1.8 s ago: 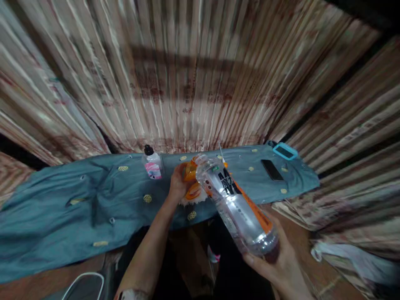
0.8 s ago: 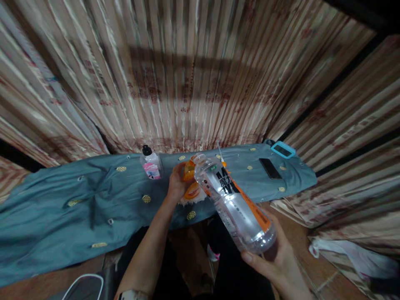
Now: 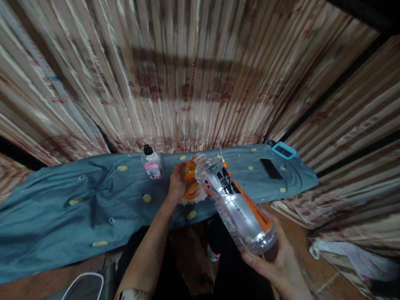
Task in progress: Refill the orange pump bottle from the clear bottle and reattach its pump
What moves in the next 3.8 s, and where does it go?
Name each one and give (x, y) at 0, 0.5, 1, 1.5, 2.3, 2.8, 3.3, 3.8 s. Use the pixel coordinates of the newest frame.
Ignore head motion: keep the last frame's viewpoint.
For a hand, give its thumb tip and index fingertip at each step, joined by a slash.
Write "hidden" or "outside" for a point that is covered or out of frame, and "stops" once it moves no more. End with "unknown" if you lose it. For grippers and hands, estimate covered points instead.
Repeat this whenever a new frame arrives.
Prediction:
large clear plastic bottle: (236, 208) (236, 208) (235, 208) (234, 208) (232, 208) (228, 206) (229, 204) (218, 219)
left hand: (196, 177)/(188, 165) (196, 177)/(188, 164) (195, 177)/(188, 164) (195, 176)/(188, 165) (195, 176)/(188, 164) (196, 177)/(188, 165) (199, 181)/(191, 165) (163, 195)/(158, 175)
right hand: (241, 244)/(255, 208) (240, 244)/(254, 207) (238, 244)/(252, 209) (236, 248)/(251, 209) (236, 250)/(247, 207) (246, 249)/(240, 211) (256, 236)/(240, 221) (251, 250)/(227, 234)

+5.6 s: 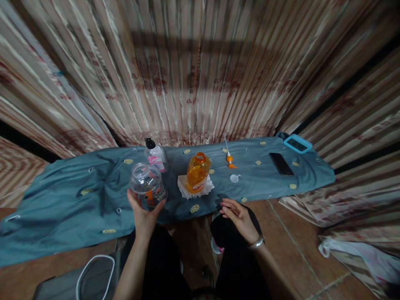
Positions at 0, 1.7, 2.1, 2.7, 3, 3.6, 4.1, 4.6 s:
orange pump head with tube: (230, 160) (304, 164) (264, 158) (219, 150) (202, 148) stops
left hand: (166, 198)/(131, 186) (203, 179)/(191, 165) stops
right hand: (224, 208)/(222, 202) (305, 180)/(292, 166) (211, 142)/(210, 145) unknown

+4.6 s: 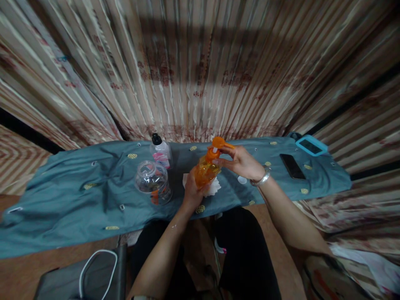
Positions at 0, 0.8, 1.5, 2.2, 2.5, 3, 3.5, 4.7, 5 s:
right hand: (209, 161)/(207, 157) (206, 163)/(204, 151) (207, 162)/(205, 151) (205, 164)/(204, 150) (204, 164)/(206, 146) (204, 165)/(205, 151) (203, 161)/(205, 152) (204, 163)/(205, 151) (203, 163)/(207, 149)

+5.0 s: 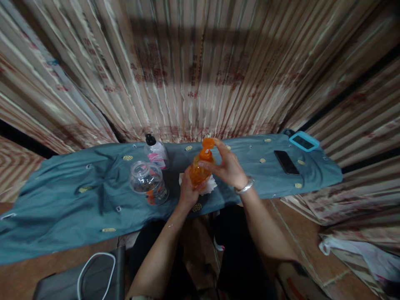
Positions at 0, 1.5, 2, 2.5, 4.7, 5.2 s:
orange soap bottle: (200, 170) hidden (201, 170) (202, 173) (204, 170) (191, 167)
orange pump head with tube: (208, 147) hidden (206, 149) (202, 150) (210, 145) (194, 140)
white tissue: (206, 187) (196, 163) (215, 152) (213, 154) (215, 176) (203, 186)
right hand: (196, 161)/(201, 148) (197, 178)/(195, 165) (221, 148)/(197, 148) (213, 157)/(199, 165) (211, 168)/(205, 173) (200, 192)/(200, 179)

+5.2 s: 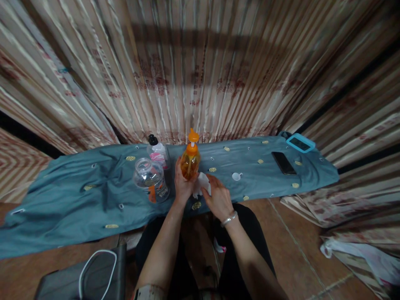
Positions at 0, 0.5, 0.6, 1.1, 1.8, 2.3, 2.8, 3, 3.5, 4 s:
large clear plastic bottle: (151, 180) (151, 180) (151, 180) (151, 180) (151, 180) (151, 179) (154, 176) (159, 176) (167, 176) (161, 176)
orange soap bottle: (190, 164) (195, 160) (196, 157) (225, 146) stops
orange pump head with tube: (193, 140) (195, 133) (198, 130) (233, 122) (238, 124) stops
small translucent bottle cap: (236, 177) (236, 177) (236, 177) (236, 177) (235, 176) (205, 174) (150, 164) (146, 164) hidden hidden
left hand: (198, 172)/(180, 156) (204, 179)/(186, 159) (204, 179)/(185, 160) (207, 191)/(206, 177) (200, 187)/(192, 168) (165, 181)/(117, 169) (167, 181)/(130, 170) (171, 182)/(140, 168) (176, 183)/(150, 165) (173, 181)/(143, 167)
right hand: (199, 190)/(200, 178) (188, 164)/(197, 154) (191, 161)/(199, 154) (227, 150)/(227, 140) (229, 181)/(232, 173) (201, 183)/(202, 174) (155, 160)/(160, 161) (161, 170)/(152, 161) (158, 166)/(160, 164) (148, 156)/(155, 151)

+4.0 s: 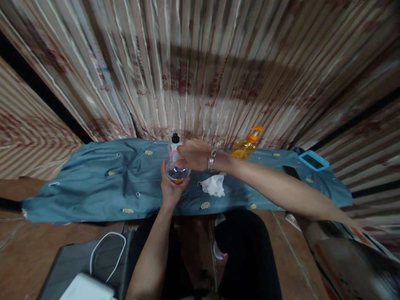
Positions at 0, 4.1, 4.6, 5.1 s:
large clear plastic bottle: (177, 171) hidden (203, 175) (204, 174)
white tissue: (212, 186) (219, 179) (213, 189) (199, 204)
right hand: (174, 150)/(179, 147) (222, 173)/(212, 172) (213, 186)/(207, 186) (199, 219)/(193, 202)

